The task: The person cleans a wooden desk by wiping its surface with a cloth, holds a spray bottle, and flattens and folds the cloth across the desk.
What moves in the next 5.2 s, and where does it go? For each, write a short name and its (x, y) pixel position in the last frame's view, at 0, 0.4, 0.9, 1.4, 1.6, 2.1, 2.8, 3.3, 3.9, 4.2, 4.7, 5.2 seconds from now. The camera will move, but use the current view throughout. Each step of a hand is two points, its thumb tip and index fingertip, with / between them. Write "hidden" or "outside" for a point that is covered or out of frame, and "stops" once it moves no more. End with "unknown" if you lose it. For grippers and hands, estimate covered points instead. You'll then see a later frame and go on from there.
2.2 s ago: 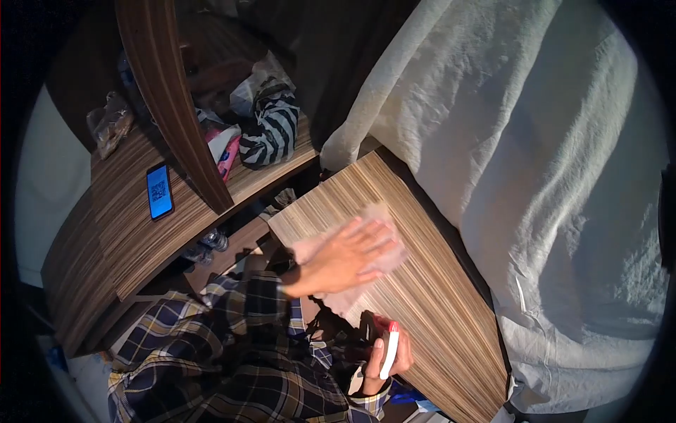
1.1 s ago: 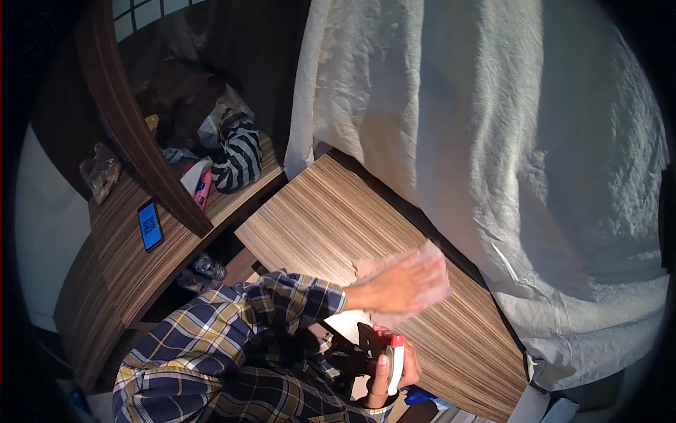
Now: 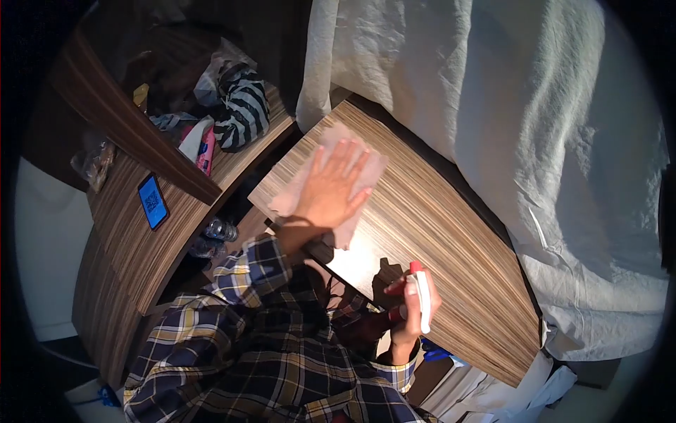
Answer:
pink cloth: (330, 185) (347, 246) (311, 173) (346, 235) (315, 200) (361, 234) (353, 225) (316, 208) (455, 262) (424, 293) (318, 172) (374, 257)
brown spray bottle with red and white trigger: (391, 315) (384, 317) (385, 312) (426, 303) (437, 291) (438, 334) (432, 342) (442, 326) (446, 365) (416, 366) (397, 341) (364, 348)
left hand: (369, 190)/(366, 150) (367, 279)/(396, 240) (348, 175)/(348, 137) (371, 263)/(395, 229) (353, 212)/(360, 174) (396, 249)/(404, 207) (391, 230)/(398, 192) (350, 222)/(359, 181) (478, 282)/(493, 258) (436, 327)/(461, 308) (354, 178)/(354, 140) (395, 276)/(410, 244)
right hand: (408, 282)/(403, 276) (409, 286)/(401, 279) (418, 286)/(407, 270) (515, 316)/(510, 266) (530, 301)/(539, 252) (417, 316)/(445, 292) (422, 328)/(432, 293) (440, 298)/(446, 280) (453, 352)/(458, 329) (421, 353)/(427, 327) (399, 316)/(403, 289) (364, 327)/(378, 294)

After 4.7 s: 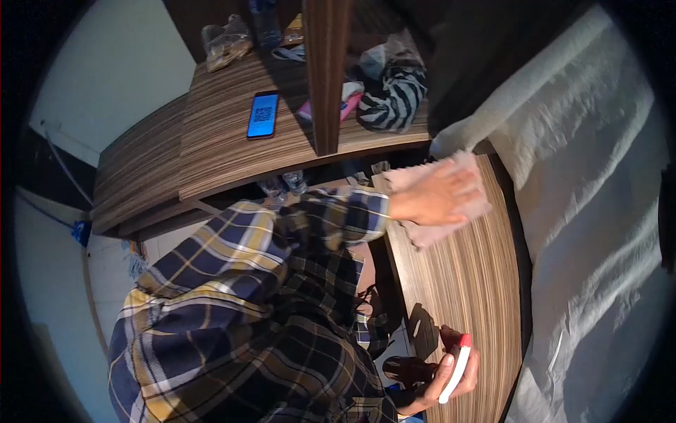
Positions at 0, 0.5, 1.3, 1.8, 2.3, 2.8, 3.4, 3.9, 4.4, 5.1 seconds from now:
pink cloth: (437, 198) (435, 294) (401, 201) (398, 202) (398, 200) (397, 204) (386, 200) (390, 193) (394, 196) (399, 199)
brown spray bottle with red and white trigger: (428, 372) (415, 368) (382, 264) (380, 273) (394, 293) (367, 279) (367, 299) (410, 327) (466, 368) (512, 397)
left hand: (463, 222)/(480, 193) (443, 320)/(471, 302) (422, 196)/(420, 159) (415, 191)/(418, 161) (411, 182)/(414, 163) (429, 183)/(399, 181) (423, 197)/(405, 186) (438, 200)/(443, 168) unknown
right hand: (449, 353)/(457, 334) (428, 346)/(444, 326) (368, 240)/(375, 226) (367, 251)/(370, 236) (401, 277)/(405, 252) (353, 265)/(355, 242) (365, 286)/(360, 264) (403, 307)/(406, 290) unknown

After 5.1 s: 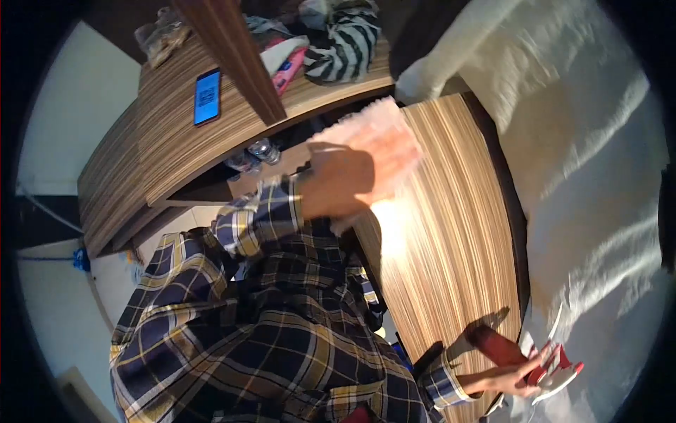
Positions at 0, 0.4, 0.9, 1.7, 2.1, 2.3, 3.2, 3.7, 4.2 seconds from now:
pink cloth: (364, 161) (430, 227) (444, 235) (462, 166) (417, 208) (421, 216) (466, 209) (473, 181) (466, 177)
left hand: (395, 195)/(414, 152) (467, 268)/(490, 225) (433, 192)/(452, 154) (430, 182)/(434, 154) (430, 189)/(419, 185) (433, 211)/(429, 201) (442, 125)/(452, 102) (484, 169)/(492, 131) (476, 165)/(486, 129)
right hand: (546, 360)/(557, 363) (524, 339)/(542, 352) (457, 249)/(488, 234) (465, 160)/(472, 155) (427, 209)/(441, 199) (441, 208)/(456, 208) (523, 265)/(534, 261) (477, 185)/(502, 173) (474, 181)/(501, 167)

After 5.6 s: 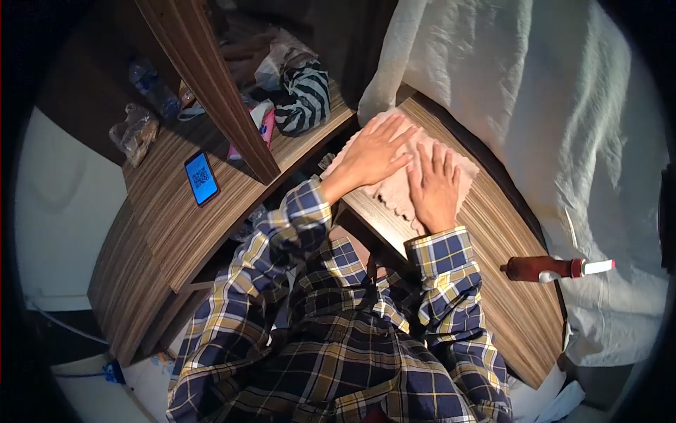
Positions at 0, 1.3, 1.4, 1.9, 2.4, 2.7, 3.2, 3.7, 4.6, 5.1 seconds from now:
pink cloth: (404, 171) (430, 151) (432, 159) (467, 286) (502, 281) (517, 260) (512, 261) (473, 237) (415, 172) (432, 150)
brown spray bottle with red and white trigger: (552, 269) (552, 269) (552, 269) (552, 269) (573, 254) (580, 228) (576, 233) stops
left hand: (410, 159)/(416, 127) (434, 137)/(428, 125) (432, 150)/(434, 125) (464, 283)/(487, 257) (503, 284)/(516, 273) (522, 262)/(531, 248) (517, 263)/(527, 248) (476, 237)/(489, 206) (416, 164)/(416, 127) (441, 131)/(426, 112)
right hand: (411, 168)/(424, 145) (441, 143)/(442, 135) (439, 159)/(445, 139) (460, 299)/(483, 275) (501, 290)/(523, 259) (519, 265)/(541, 237) (514, 265)/(538, 242) (476, 240)/(496, 216) (423, 173)/(427, 149) (449, 140)/(453, 123)

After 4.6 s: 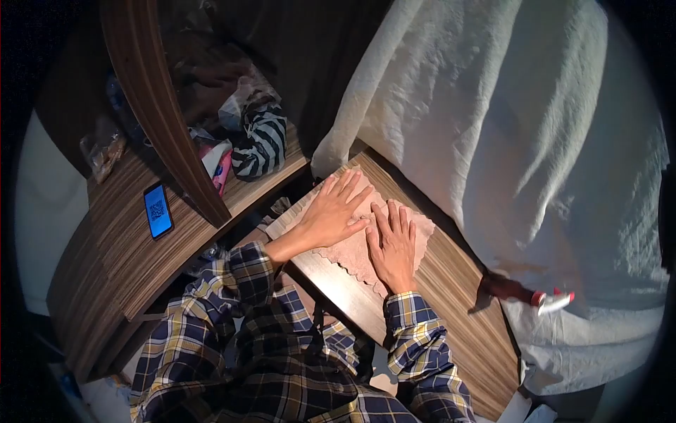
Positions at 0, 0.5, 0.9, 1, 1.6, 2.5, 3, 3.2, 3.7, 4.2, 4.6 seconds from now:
pink cloth: (364, 227) (383, 205) (381, 206) (375, 204) (385, 201) (347, 243) (360, 206) (357, 209) (396, 231) (359, 221) (418, 240)
left hand: (366, 220)/(369, 183) (394, 187)/(382, 166) (382, 186)/(381, 155) (380, 187)/(378, 155) (401, 193)/(386, 179) (345, 244)/(351, 206) (358, 196)/(345, 166) (358, 194)/(346, 166) (397, 231)/(399, 204) (354, 220)/(356, 187) (427, 236)/(423, 219)
right hand: (371, 229)/(378, 205) (400, 198)/(407, 180) (425, 246)/(435, 218) (423, 243)/(434, 216) (409, 189)/(416, 172) (348, 255)/(352, 223) (366, 207)/(363, 179) (367, 205)/(363, 178) (402, 235)/(405, 212) (362, 225)/(363, 197) (432, 240)/(434, 224)

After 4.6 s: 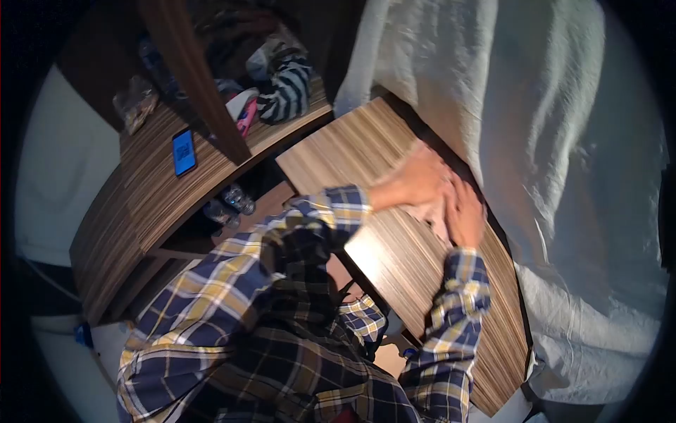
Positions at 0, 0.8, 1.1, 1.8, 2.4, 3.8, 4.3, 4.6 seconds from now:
pink cloth: (435, 192) (391, 241) (356, 177) (474, 274) (427, 300) (401, 152) (439, 200) (440, 235)
left hand: (446, 189)/(445, 170) (400, 247)/(407, 208) (363, 179)/(358, 141) (482, 276)/(492, 249) (427, 310)/(444, 282) (401, 149)/(406, 119) (444, 216)/(447, 192) (442, 247)/(460, 214)
right hand: (449, 193)/(455, 176) (381, 250)/(407, 219) (357, 186)/(365, 150) (482, 283)/(498, 262) (426, 311)/(449, 286) (416, 137)/(418, 125) (455, 200)/(464, 192) (451, 237)/(468, 212)

